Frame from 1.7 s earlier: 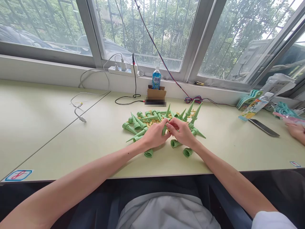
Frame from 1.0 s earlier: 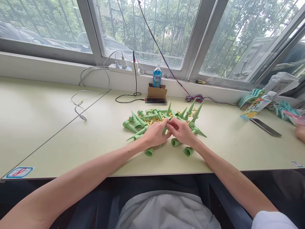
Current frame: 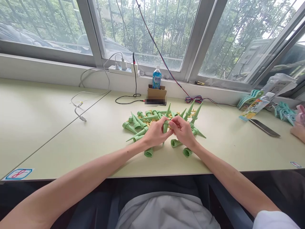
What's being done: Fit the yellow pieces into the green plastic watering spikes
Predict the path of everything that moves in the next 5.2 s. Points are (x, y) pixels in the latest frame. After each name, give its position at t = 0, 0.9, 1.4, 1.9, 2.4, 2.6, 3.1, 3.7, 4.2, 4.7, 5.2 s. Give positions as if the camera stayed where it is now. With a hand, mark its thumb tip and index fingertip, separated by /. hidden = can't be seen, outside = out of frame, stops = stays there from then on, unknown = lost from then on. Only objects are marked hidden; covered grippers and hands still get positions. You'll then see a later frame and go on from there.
right hand: (170, 122)/(171, 126) (174, 119)/(175, 123) stops

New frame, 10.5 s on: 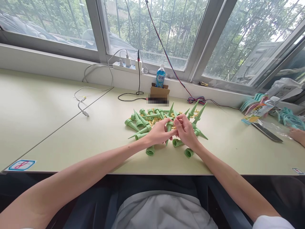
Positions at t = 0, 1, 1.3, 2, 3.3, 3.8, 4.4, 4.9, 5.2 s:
green plastic watering spike: (169, 128) (169, 129) (168, 131) (169, 130) (168, 128) (167, 127) (166, 124) stops
small yellow valve piece: (174, 128) hidden hidden hidden hidden hidden (173, 122) stops
left hand: (181, 131)/(176, 124) (177, 133)/(177, 129) (176, 134)/(178, 130) (176, 133)/(176, 128) (175, 130)/(175, 127) (174, 130)/(174, 124) (176, 125)/(171, 118) stops
right hand: (175, 120)/(176, 123) (172, 123)/(173, 126) (170, 124)/(172, 127) (171, 123)/(173, 127) (173, 122)/(176, 124) (172, 123)/(174, 125) (178, 119)/(179, 121) (177, 120)/(177, 121) (173, 122)/(174, 122)

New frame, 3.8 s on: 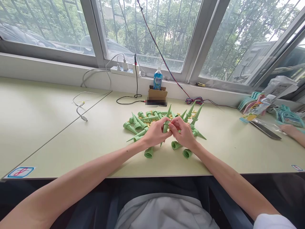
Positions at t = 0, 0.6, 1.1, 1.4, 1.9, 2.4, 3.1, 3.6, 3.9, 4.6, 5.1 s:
left hand: (172, 132)/(173, 125) (174, 126)/(169, 120) (174, 125)/(168, 119) (173, 126)/(169, 119) (171, 126)/(169, 117) (171, 125)/(169, 117) (171, 127)/(170, 118) stops
right hand: (170, 125)/(172, 126) (176, 120)/(177, 123) (175, 122)/(175, 122) (171, 123)/(172, 124) (170, 123)/(171, 124) (170, 122)/(171, 124) (171, 121)/(174, 131) (171, 121)/(174, 131) (170, 122)/(172, 127) (170, 122)/(172, 129) (171, 121)/(173, 130)

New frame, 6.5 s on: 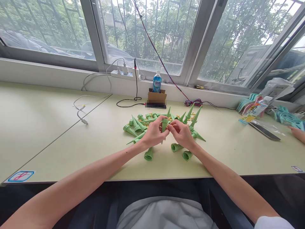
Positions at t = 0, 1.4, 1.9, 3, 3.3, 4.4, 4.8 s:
right hand: (169, 125)/(170, 130) (169, 126)/(174, 134) (169, 126)/(174, 134) (168, 127)/(173, 136) stops

